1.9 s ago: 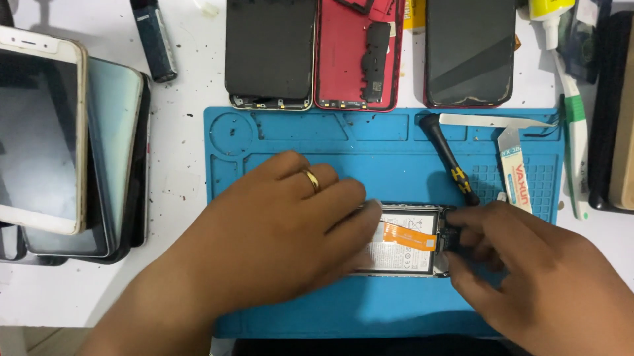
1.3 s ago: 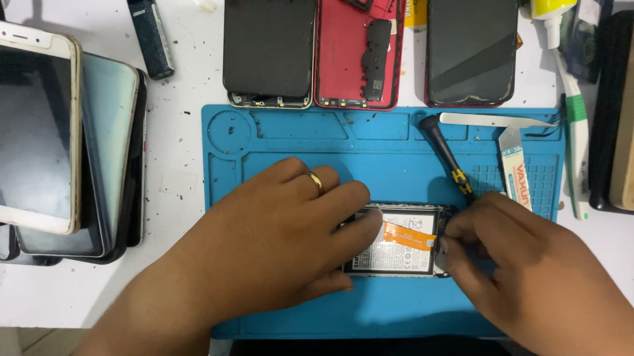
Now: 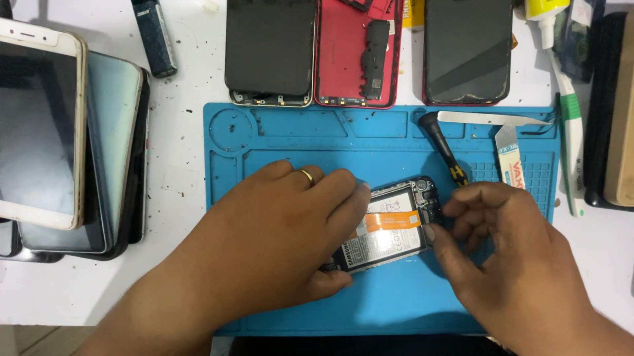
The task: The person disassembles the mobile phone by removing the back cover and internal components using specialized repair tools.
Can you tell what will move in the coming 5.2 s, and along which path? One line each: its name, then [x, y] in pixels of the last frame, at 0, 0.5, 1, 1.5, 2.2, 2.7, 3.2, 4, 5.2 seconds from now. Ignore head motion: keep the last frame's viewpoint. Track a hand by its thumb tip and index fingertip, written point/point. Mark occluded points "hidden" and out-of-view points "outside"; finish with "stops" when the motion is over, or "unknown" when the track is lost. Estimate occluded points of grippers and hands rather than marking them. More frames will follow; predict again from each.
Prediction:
opened phone with battery and orange flex cable: [365, 232] [365, 232] [367, 235] [368, 236] [362, 256] [362, 256] [362, 256] [367, 243] [353, 235]
small blue charging board: [432, 208] [434, 207] [435, 209] [452, 202] [426, 229] [343, 89] [354, 71] [354, 79] [354, 79]
black and yellow screwdriver: [450, 160] [450, 160] [450, 160] [450, 160] [450, 160] [450, 160] [450, 160] [501, 161] [453, 199]
left hand: [339, 278]/[354, 197] [340, 276]/[353, 205] [344, 273]/[359, 206] [344, 274]/[361, 200] [386, 227]/[410, 209] [333, 101]/[327, 82] [331, 77]/[317, 84] [326, 289]/[348, 224] [310, 268]/[344, 209]
right hand: [433, 238]/[465, 196] [435, 231]/[473, 186] [435, 233]/[463, 186] [461, 222]/[476, 185] [443, 238]/[445, 205] [478, 202]/[495, 182] [472, 189]/[493, 194] [503, 184]/[511, 143] [494, 172]/[509, 137]

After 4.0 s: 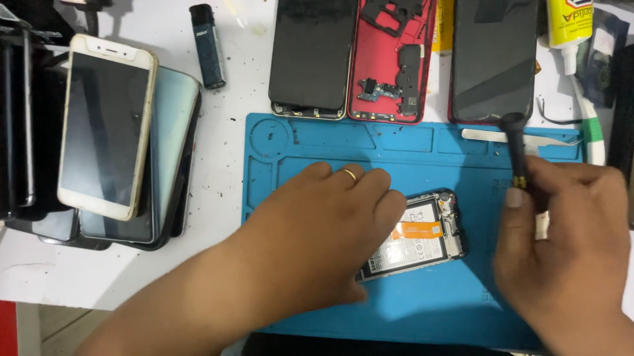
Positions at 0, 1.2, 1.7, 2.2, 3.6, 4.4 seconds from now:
opened phone with battery and orange flex cable: [392, 237] [379, 229] [383, 230] stops
black and yellow screwdriver: [518, 170] [467, 208] stops
curved metal tweezers: [527, 139] [527, 139] [509, 156] [576, 187] [529, 214] [529, 209]
small round vibration motor: [446, 198] [446, 198] [446, 198] [446, 198] [446, 198] [434, 184]
left hand: [347, 284]/[372, 223] [335, 262]/[370, 208] [357, 271]/[380, 207] [357, 270]/[384, 206] [355, 273]/[387, 205] [360, 278]/[385, 205]
right hand: [520, 193]/[527, 156] [511, 182]/[525, 150] [527, 164]/[520, 148] [536, 191]/[594, 168] [473, 218]/[503, 212] [484, 202]/[497, 204]

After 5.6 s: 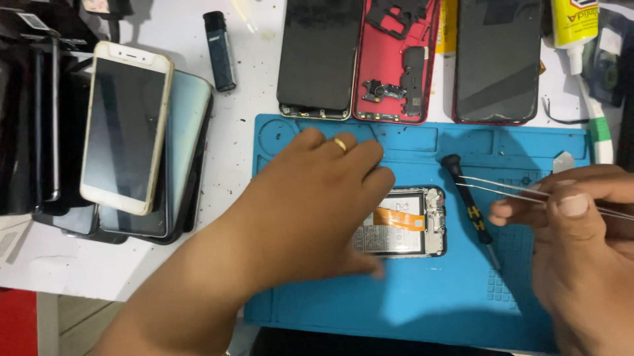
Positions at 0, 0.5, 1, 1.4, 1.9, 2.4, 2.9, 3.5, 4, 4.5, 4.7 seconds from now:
opened phone with battery and orange flex cable: [376, 223] [406, 262] [380, 239] [381, 236] [384, 237] [375, 245] [377, 245] [384, 246] [389, 246] [401, 246] [403, 246]
curved metal tweezers: [545, 196] [547, 201] [511, 235] [512, 262] [507, 274] [501, 277] [507, 237] [513, 226] [522, 218] [527, 223] [528, 224]
left hand: [374, 274]/[369, 194] [381, 238]/[417, 235] [321, 234]/[344, 183] [332, 192]/[356, 190] [339, 215]/[359, 175] [329, 185]/[351, 187] [343, 195]/[351, 201] [367, 206]/[348, 231] [366, 207]/[350, 236] [375, 228]/[378, 221] [379, 233]/[384, 211]
right hand: [566, 188]/[557, 190] [575, 195]/[561, 190] [479, 215]/[481, 228] [479, 228]/[481, 250] [489, 211]/[447, 233] [499, 226]/[494, 297] [557, 207]/[520, 221] [551, 204]/[523, 210] [572, 209]/[542, 207] [568, 210]/[537, 210] [561, 214]/[540, 209]

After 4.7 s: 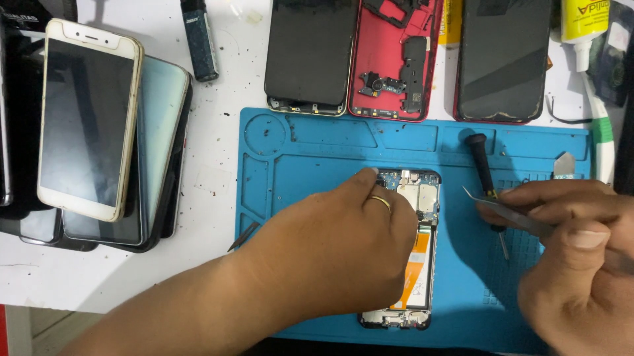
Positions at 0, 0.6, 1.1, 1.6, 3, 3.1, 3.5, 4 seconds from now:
opened phone with battery and orange flex cable: [411, 251] [402, 249] [391, 248] stops
curved metal tweezers: [543, 228] [541, 232] [496, 240] [490, 248] [520, 198] [518, 201] [514, 198] [532, 198]
left hand: [383, 235]/[387, 212] [371, 206]/[361, 237] [346, 178]/[336, 212] [340, 182]/[336, 217] [372, 184]/[383, 184] [367, 183]/[390, 181] [375, 183]/[391, 181] [356, 168]/[362, 183]
right hand: [582, 220]/[553, 212] [588, 216]/[525, 233] [471, 236]/[483, 230] [466, 248]/[468, 241] [501, 197]/[534, 174] [500, 199]/[548, 176] [488, 196]/[463, 213] [517, 190]/[583, 162]

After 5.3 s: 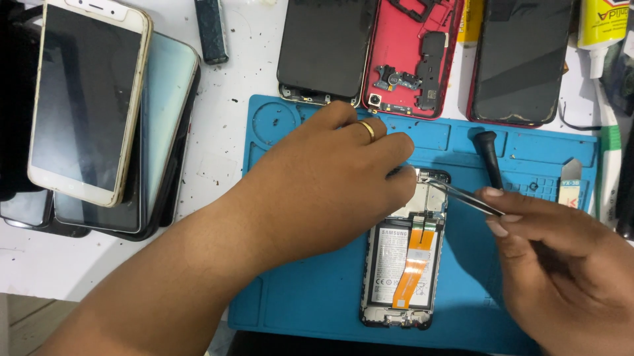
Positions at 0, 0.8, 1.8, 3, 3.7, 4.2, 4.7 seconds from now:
curved metal tweezers: [487, 207] [485, 213] [514, 217] [485, 219] [508, 203] [511, 194] [517, 195]
left hand: [374, 172]/[376, 186] [381, 175]/[383, 182] [405, 176]/[400, 189] [347, 159]/[362, 169] [361, 180]/[368, 178] [374, 187]/[372, 180] [373, 209]/[384, 179]
right hand: [502, 227]/[500, 225] [492, 233]/[496, 225] [513, 223]/[535, 210] [484, 241]/[492, 216] [510, 218]/[537, 200] [516, 192]/[547, 185] [527, 188]/[553, 180]

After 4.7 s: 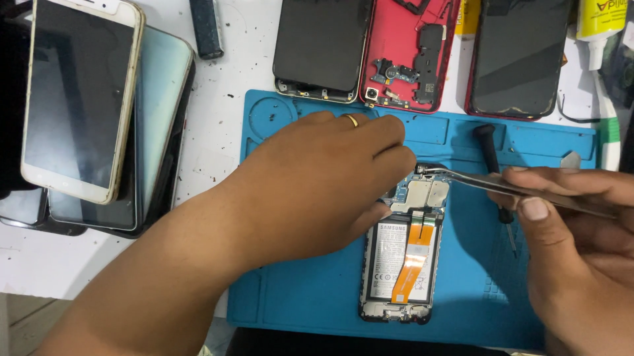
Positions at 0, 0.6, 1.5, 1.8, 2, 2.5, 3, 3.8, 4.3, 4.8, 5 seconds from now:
opened phone with battery and orange flex cable: [404, 242] [422, 281] stops
curved metal tweezers: [520, 192] [543, 198] [516, 209] [520, 225] [531, 216] [519, 219] [512, 220] [515, 218] [512, 217] [531, 216] [531, 216]
phone motherboard with metal shields: [416, 191] [426, 191] [448, 235] [458, 240] [464, 217] [460, 215] [460, 221] [471, 225] [454, 217] [470, 212] [469, 211]
left hand: [374, 207]/[386, 177] [391, 193]/[418, 184] [450, 218]/[449, 229] [442, 212]/[440, 218] [419, 182]/[433, 203] [428, 193]/[394, 225] [419, 190]/[402, 241] [439, 190]/[433, 218] [401, 115]/[400, 116] [453, 158]/[460, 119] [466, 221]/[482, 147]
right hand: [530, 184]/[557, 176] [601, 204]/[568, 185] [493, 230]/[487, 200] [486, 246]/[479, 225] [494, 221]/[490, 211] [480, 223]/[481, 212] [479, 230]/[477, 220] [485, 230]/[480, 218] [483, 228]/[477, 213] [500, 222]/[494, 209] [499, 226]/[495, 206]

